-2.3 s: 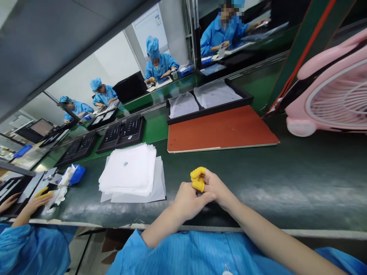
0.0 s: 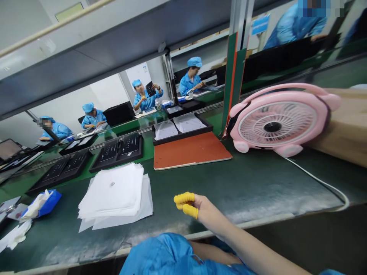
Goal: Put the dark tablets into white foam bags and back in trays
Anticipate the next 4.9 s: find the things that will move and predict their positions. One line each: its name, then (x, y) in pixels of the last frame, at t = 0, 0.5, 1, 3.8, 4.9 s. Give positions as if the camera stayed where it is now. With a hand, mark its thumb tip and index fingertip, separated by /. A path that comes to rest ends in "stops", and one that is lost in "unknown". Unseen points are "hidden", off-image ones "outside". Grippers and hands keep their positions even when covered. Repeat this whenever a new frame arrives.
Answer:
black two-compartment tray: (118, 153) (118, 153) (118, 153) (195, 160) (201, 160)
right hand: (179, 211)/(174, 204) (189, 197)/(184, 191) (189, 189)/(183, 181) unknown

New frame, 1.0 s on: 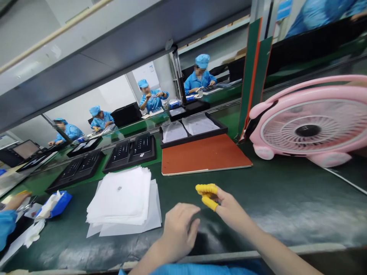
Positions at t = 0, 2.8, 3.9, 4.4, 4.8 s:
black two-compartment tray: (131, 152) (207, 168) (214, 168) stops
left hand: (202, 224)/(207, 218) (157, 190)/(154, 192) (124, 184)/(125, 187) (136, 189)/(133, 190) (126, 187)/(129, 190)

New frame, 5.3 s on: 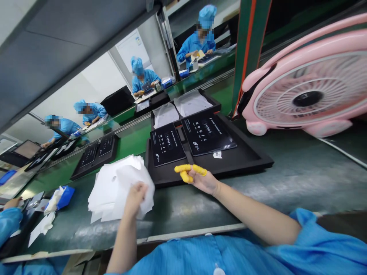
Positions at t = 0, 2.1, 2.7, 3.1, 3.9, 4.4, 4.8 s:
dark tablet: (208, 134) hidden (233, 183) (209, 194) (181, 198) (187, 182) (182, 187)
white foam bag: (132, 189) (151, 207) (155, 209) (144, 214) (125, 187) (132, 178) (134, 163)
left hand: (146, 185)/(143, 190) (174, 205)/(176, 210) (179, 196)/(180, 199) (160, 191)/(161, 196) (131, 186)/(135, 192) (152, 206)/(155, 216) (141, 191)/(144, 199)

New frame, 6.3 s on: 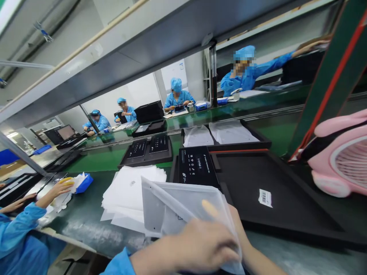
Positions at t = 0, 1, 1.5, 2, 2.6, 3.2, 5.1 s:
dark tablet: (186, 214) (239, 177) (290, 198) (278, 189) stops
white foam bag: (186, 214) (239, 177) (290, 198) (278, 189) stops
white foam bag: (127, 189) (127, 189) (127, 189) (127, 189) (132, 183) (131, 182) (170, 225)
left hand: (232, 247)/(232, 238) (204, 165)/(205, 167) (251, 184)/(257, 185) (166, 176)/(163, 183) (150, 187)/(150, 189) (148, 187)/(150, 189) (182, 237)/(183, 241)
right hand: (207, 207)/(210, 214) (350, 176)/(291, 151) (242, 255)/(244, 246) (261, 250)/(243, 242) (204, 215)/(206, 208) (207, 215)/(203, 214) unknown

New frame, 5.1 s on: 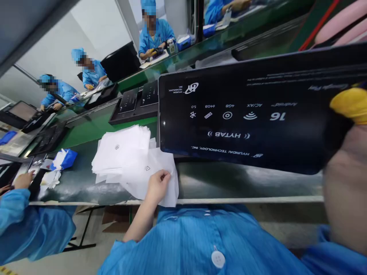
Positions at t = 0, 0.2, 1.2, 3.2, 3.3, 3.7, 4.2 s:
dark tablet: hidden (248, 138) hidden hidden hidden (172, 115) (182, 122)
white foam bag: (149, 174) (150, 178) (147, 179) (170, 132) (169, 124) (178, 104) (184, 118)
left hand: (168, 176)/(169, 179) (176, 178)/(174, 177) (170, 175)/(169, 172) (216, 143)/(215, 151) (202, 139)/(202, 142) (152, 109)/(149, 112) (159, 120)/(165, 122)

